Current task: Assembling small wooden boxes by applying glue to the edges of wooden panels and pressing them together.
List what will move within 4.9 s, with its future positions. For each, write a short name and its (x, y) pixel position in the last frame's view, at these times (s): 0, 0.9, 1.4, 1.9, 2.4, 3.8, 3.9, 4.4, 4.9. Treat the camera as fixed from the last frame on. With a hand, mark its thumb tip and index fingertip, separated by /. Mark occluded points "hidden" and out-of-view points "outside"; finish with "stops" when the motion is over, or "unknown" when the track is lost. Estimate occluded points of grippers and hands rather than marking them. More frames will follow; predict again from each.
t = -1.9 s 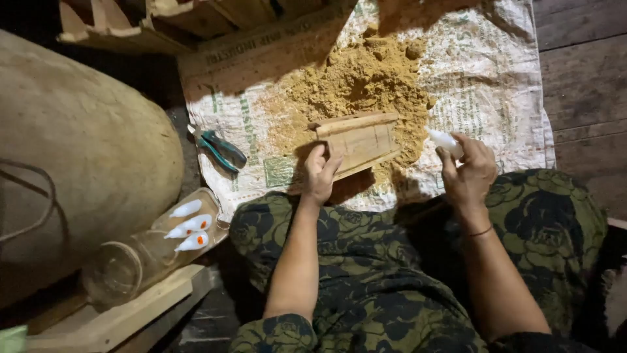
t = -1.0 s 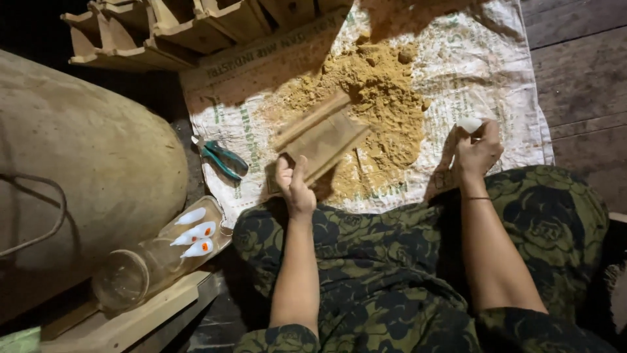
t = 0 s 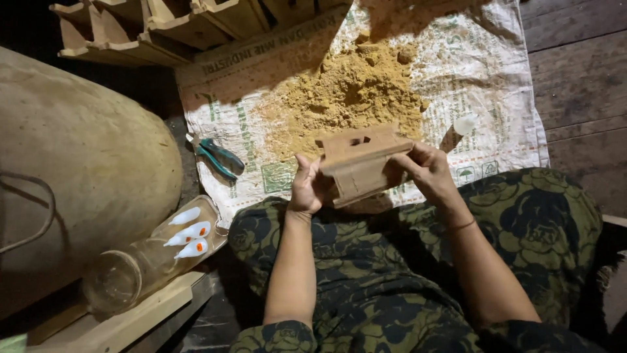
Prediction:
tapered wooden box: (362, 165) (352, 159) (349, 160) (362, 141) (356, 164) (355, 169) stops
left hand: (296, 153)/(341, 146) (329, 171)/(325, 161) (317, 156)/(317, 168) (349, 171)/(341, 171) (329, 163)/(329, 178) stops
right hand: (388, 152)/(390, 162) (401, 129)/(406, 120) (385, 117)/(384, 121) (416, 133)/(415, 131) (415, 135)/(416, 132) (387, 160)/(394, 146) (385, 159)/(394, 146) (388, 160)/(391, 142) (380, 162)/(389, 148)

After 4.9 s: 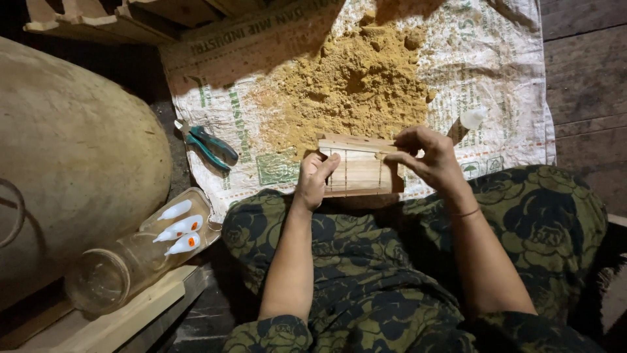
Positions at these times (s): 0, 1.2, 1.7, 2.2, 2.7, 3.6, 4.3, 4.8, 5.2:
left hand: (336, 158)/(328, 175) (339, 158)/(338, 170) (339, 152)/(333, 171) (341, 156)/(334, 175) (359, 174)/(347, 164) (354, 171)/(335, 172) (353, 175)/(342, 176) (351, 179)/(344, 178) (346, 177)/(352, 159)
right hand: (386, 159)/(396, 144) (415, 129)/(414, 128) (395, 136)/(398, 132) (374, 154)/(378, 140) (369, 156)/(374, 142) (407, 126)/(411, 124) (358, 148)/(360, 139) (348, 145)/(352, 134) (342, 145)/(346, 133)

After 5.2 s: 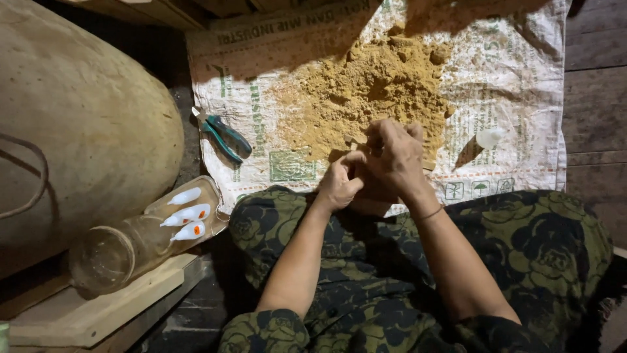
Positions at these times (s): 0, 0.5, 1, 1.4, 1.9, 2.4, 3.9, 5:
tapered wooden box: (372, 176) (370, 163) (377, 165) (376, 165) (371, 169) (381, 169) (374, 170) (374, 170)
left hand: (362, 181)/(369, 165) (365, 174)/(351, 173) (362, 173)/(350, 171) (363, 168)/(347, 171) (374, 174)/(364, 170) (364, 176)/(351, 173) (370, 174)/(358, 175) (372, 176)/(359, 175)
right hand: (362, 149)/(369, 137) (379, 150)/(396, 126) (400, 155)/(414, 137) (411, 143)/(418, 125) (370, 149)/(373, 127) (428, 137)/(430, 132) (384, 149)/(392, 127) (382, 146)/(383, 130)

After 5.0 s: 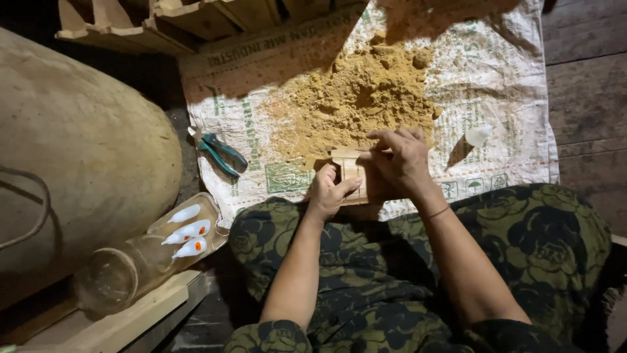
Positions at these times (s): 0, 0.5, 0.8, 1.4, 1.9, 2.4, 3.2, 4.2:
left hand: (363, 182)/(350, 182) (353, 181)/(340, 182) (359, 180)/(344, 182) (353, 182)/(343, 180) (352, 182)/(348, 180) (358, 189)/(348, 187) (350, 177)/(336, 180) (348, 178)/(337, 180)
right hand: (371, 152)/(369, 137) (408, 129)/(410, 122) (401, 139)/(400, 134) (404, 129)/(408, 130) (355, 160)/(352, 149) (358, 144)/(356, 134) (428, 144)/(429, 142) (399, 159)/(402, 139)

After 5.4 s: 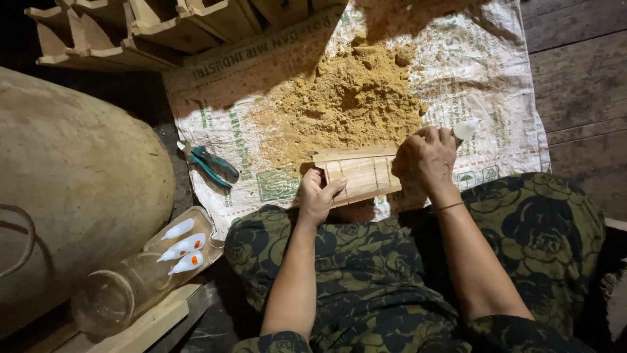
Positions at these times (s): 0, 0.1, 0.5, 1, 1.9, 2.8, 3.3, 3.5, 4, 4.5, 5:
tapered wooden box: (357, 176) (357, 175) (355, 173) (356, 176) (354, 175) (349, 177) (351, 175) (363, 175) (371, 182) (371, 191) (366, 191)
small white glue bottle: (464, 130) (464, 130) (464, 130) (464, 130) (464, 130) (464, 130) (464, 130) (464, 130) (466, 128) (417, 166) (395, 176)
left hand: (336, 181)/(324, 183) (337, 180)/(325, 183) (338, 180)/(327, 182) (342, 183)/(333, 183) (338, 181)/(329, 182) (345, 182)/(335, 185) (339, 185)/(335, 182) (344, 185)/(338, 180) (353, 195)/(346, 191) (320, 179)/(333, 185) (310, 189)/(343, 173)
right hand: (408, 146)/(413, 146) (411, 144)/(413, 145) (387, 152)/(389, 145) (374, 167)/(385, 136) (372, 162)/(382, 129) (350, 156)/(357, 145) (335, 142)/(336, 134) (421, 127)/(431, 126) (456, 125)/(465, 116) (416, 176)/(425, 159) (387, 184)/(396, 168)

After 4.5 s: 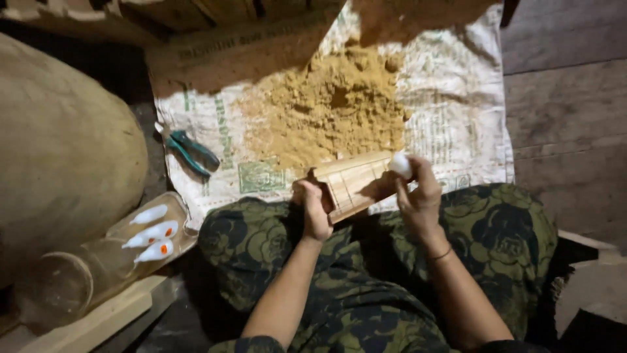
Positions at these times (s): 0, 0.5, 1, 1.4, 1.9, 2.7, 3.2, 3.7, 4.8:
small white glue bottle: (401, 165) (381, 172) (335, 190) (328, 193) (326, 193) (324, 194) (329, 194) (338, 190) (350, 186)
left hand: (307, 169)/(319, 176) (297, 178)/(331, 165) (296, 178)/(314, 192) (294, 176)/(311, 192) (297, 177)/(319, 191) (301, 179)/(322, 189) (297, 180)/(308, 191) (296, 175)/(310, 191) (295, 170)/(315, 192)
right hand: (399, 174)/(410, 158) (372, 179)/(383, 163) (342, 195)/(343, 184) (331, 195)/(333, 188) (329, 197)/(331, 189) (330, 196)/(328, 192) (334, 193)/(332, 190) (339, 194)/(342, 187) (349, 188)/(351, 183)

